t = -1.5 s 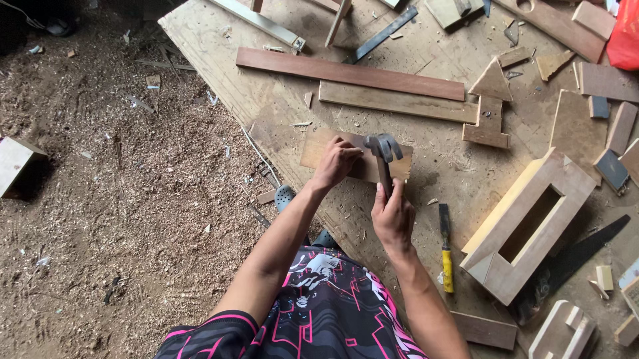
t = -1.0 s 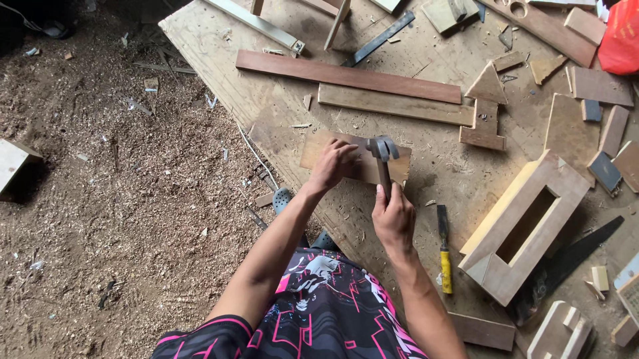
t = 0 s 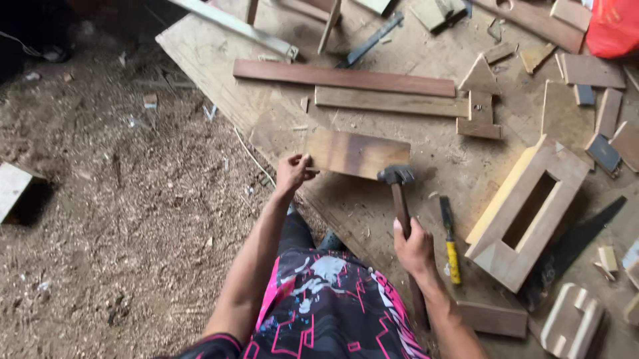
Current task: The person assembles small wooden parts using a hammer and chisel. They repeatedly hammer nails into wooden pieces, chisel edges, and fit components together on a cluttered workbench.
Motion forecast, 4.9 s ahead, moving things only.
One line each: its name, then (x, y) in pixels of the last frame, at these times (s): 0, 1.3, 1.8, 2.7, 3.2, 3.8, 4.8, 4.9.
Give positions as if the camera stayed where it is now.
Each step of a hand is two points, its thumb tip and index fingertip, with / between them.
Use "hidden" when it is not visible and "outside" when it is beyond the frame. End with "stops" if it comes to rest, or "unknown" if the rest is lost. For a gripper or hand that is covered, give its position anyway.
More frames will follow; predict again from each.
claw hammer with dark wooden handle: (401, 209) (466, 174) (386, 171) (383, 178) (395, 178) (394, 172) (399, 172) (403, 175)
thin wooden board with small block attached: (356, 155) (356, 153) (356, 149) (363, 154) (357, 154) (361, 152) (364, 154) (367, 147)
left hand: (308, 153)/(311, 155) (309, 152)/(310, 152) (308, 151)/(312, 155) (311, 153)/(314, 155) (310, 153)/(312, 155) (311, 154)/(315, 158) (316, 154)/(319, 155) (318, 150)/(307, 141)
right hand: (396, 218)/(402, 223) (435, 199)/(432, 195) (384, 192)/(395, 191) (383, 189)/(389, 197) (392, 189)/(397, 198) (389, 185)/(396, 192) (393, 185)/(398, 194) (399, 188)/(403, 199)

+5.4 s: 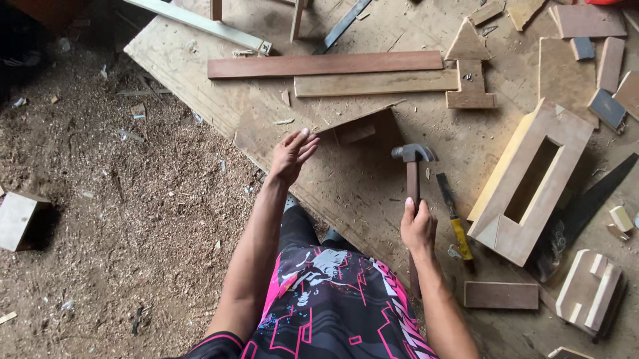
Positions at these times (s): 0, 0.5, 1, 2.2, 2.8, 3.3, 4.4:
claw hammer with dark wooden handle: (412, 186) (410, 185) (406, 180) (412, 193) (444, 201) (454, 201) (453, 195)
thin wooden board with small block attached: (357, 126) (343, 115) (349, 117) (301, 123) (385, 159) (387, 158) (394, 167)
left hand: (303, 130)/(306, 128) (308, 132)/(299, 154) (334, 133)/(312, 121) (315, 141)/(316, 106) (402, 149)/(378, 125) (392, 178)/(383, 131) (401, 158)/(383, 131)
right hand: (410, 199)/(412, 207) (405, 200)/(409, 206) (399, 200)/(407, 206) (404, 216)/(405, 227) (429, 219)/(438, 223) (440, 219)/(451, 215) (410, 199)/(413, 201)

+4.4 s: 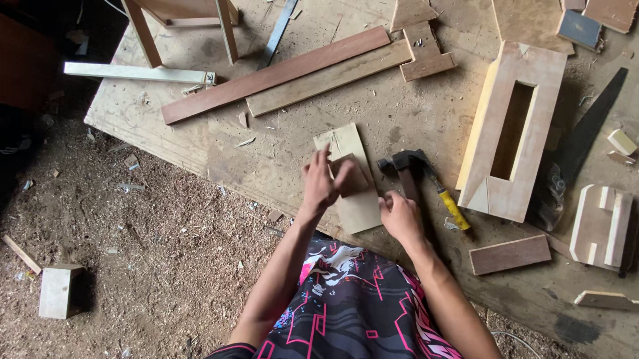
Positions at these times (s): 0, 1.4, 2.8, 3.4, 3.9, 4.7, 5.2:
claw hammer with dark wooden handle: (410, 188) (410, 188) (417, 199) (423, 212) (423, 212) (414, 199) (415, 206)
thin wooden board with small block attached: (347, 177) (363, 180) (343, 170) (343, 167) (340, 173) (340, 178) (338, 181)
left hand: (351, 167)/(328, 143) (292, 175)/(289, 167) (364, 168)/(329, 151) (364, 164)/(329, 150) (357, 170)/(330, 147) (350, 182)/(333, 141) (345, 186)/(328, 150)
right hand: (382, 199)/(387, 198) (360, 176)/(380, 149) (415, 211)/(430, 199) (515, 217)/(517, 215) (552, 218)/(566, 211) (409, 209)/(423, 201) (389, 211)/(425, 203)

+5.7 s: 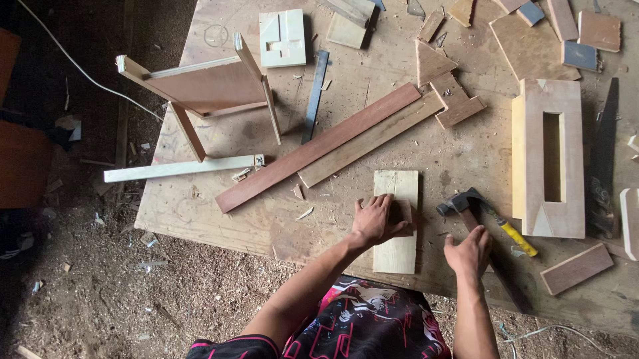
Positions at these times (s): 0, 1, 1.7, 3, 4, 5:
thin wooden board with small block attached: (395, 221) (395, 226) (395, 226) (395, 226) (470, 184) (404, 212)
wooden no-smoking sign on a stick: (349, 18) (360, 21) (393, 126) (387, 174) (533, 174) (459, 110)
left hand: (408, 226)/(389, 194) (369, 29)/(373, 15) (386, 130)/(387, 121) (354, 200)/(360, 189) (492, 210)/(470, 160) (428, 233)/(413, 190)
right hand: (449, 234)/(486, 224) (385, 220)/(392, 201) (419, 190)/(455, 159) (395, 232)/(395, 235) (514, 221)/(507, 228) (442, 163)/(435, 162)

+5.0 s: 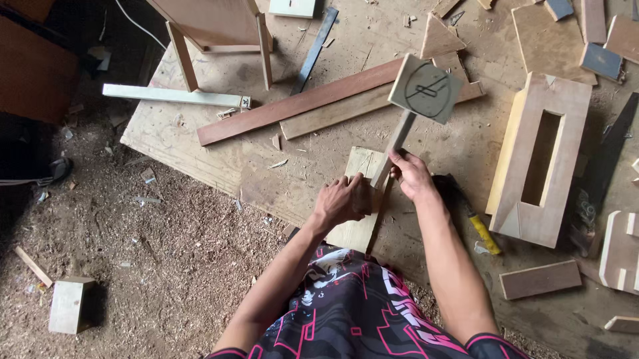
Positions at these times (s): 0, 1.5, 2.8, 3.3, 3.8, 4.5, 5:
thin wooden board with small block attached: (357, 199) (386, 157) (383, 150) (384, 148) (381, 152) (379, 138) (379, 138)
wooden no-smoking sign on a stick: (419, 100) (482, 148) (413, 158) (409, 157) (405, 160) (382, 137) (410, 94)
left hand: (362, 220)/(358, 174) (388, 180)/(391, 132) (384, 171)/(386, 129) (378, 164)/(380, 131) (379, 158)/(384, 128) (367, 143)/(362, 105) (367, 23)/(362, 31)
right hand: (393, 153)/(390, 152) (448, 197)/(446, 201) (403, 215)/(411, 213) (401, 216)/(408, 211) (394, 218)/(401, 214) (364, 192)/(375, 191) (402, 141)/(413, 144)

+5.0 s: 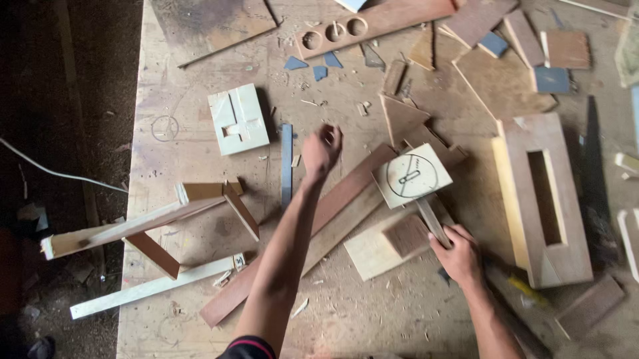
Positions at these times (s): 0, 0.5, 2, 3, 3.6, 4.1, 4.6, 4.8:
wooden no-smoking sign on a stick: (414, 182) (397, 166) stops
left hand: (338, 128)/(334, 133) (296, 63)/(294, 67) (387, 296)/(388, 290) (436, 350)/(431, 344) (531, 339)/(522, 330) (546, 331)/(529, 327) (534, 346)/(528, 335) (528, 342)/(527, 335)
right hand: (430, 233)/(440, 230) (407, 173)/(412, 179) outside (435, 346)/(432, 339) (539, 336)/(538, 334) (558, 334)/(554, 331) (534, 331)/(529, 335) (541, 333)/(538, 337)

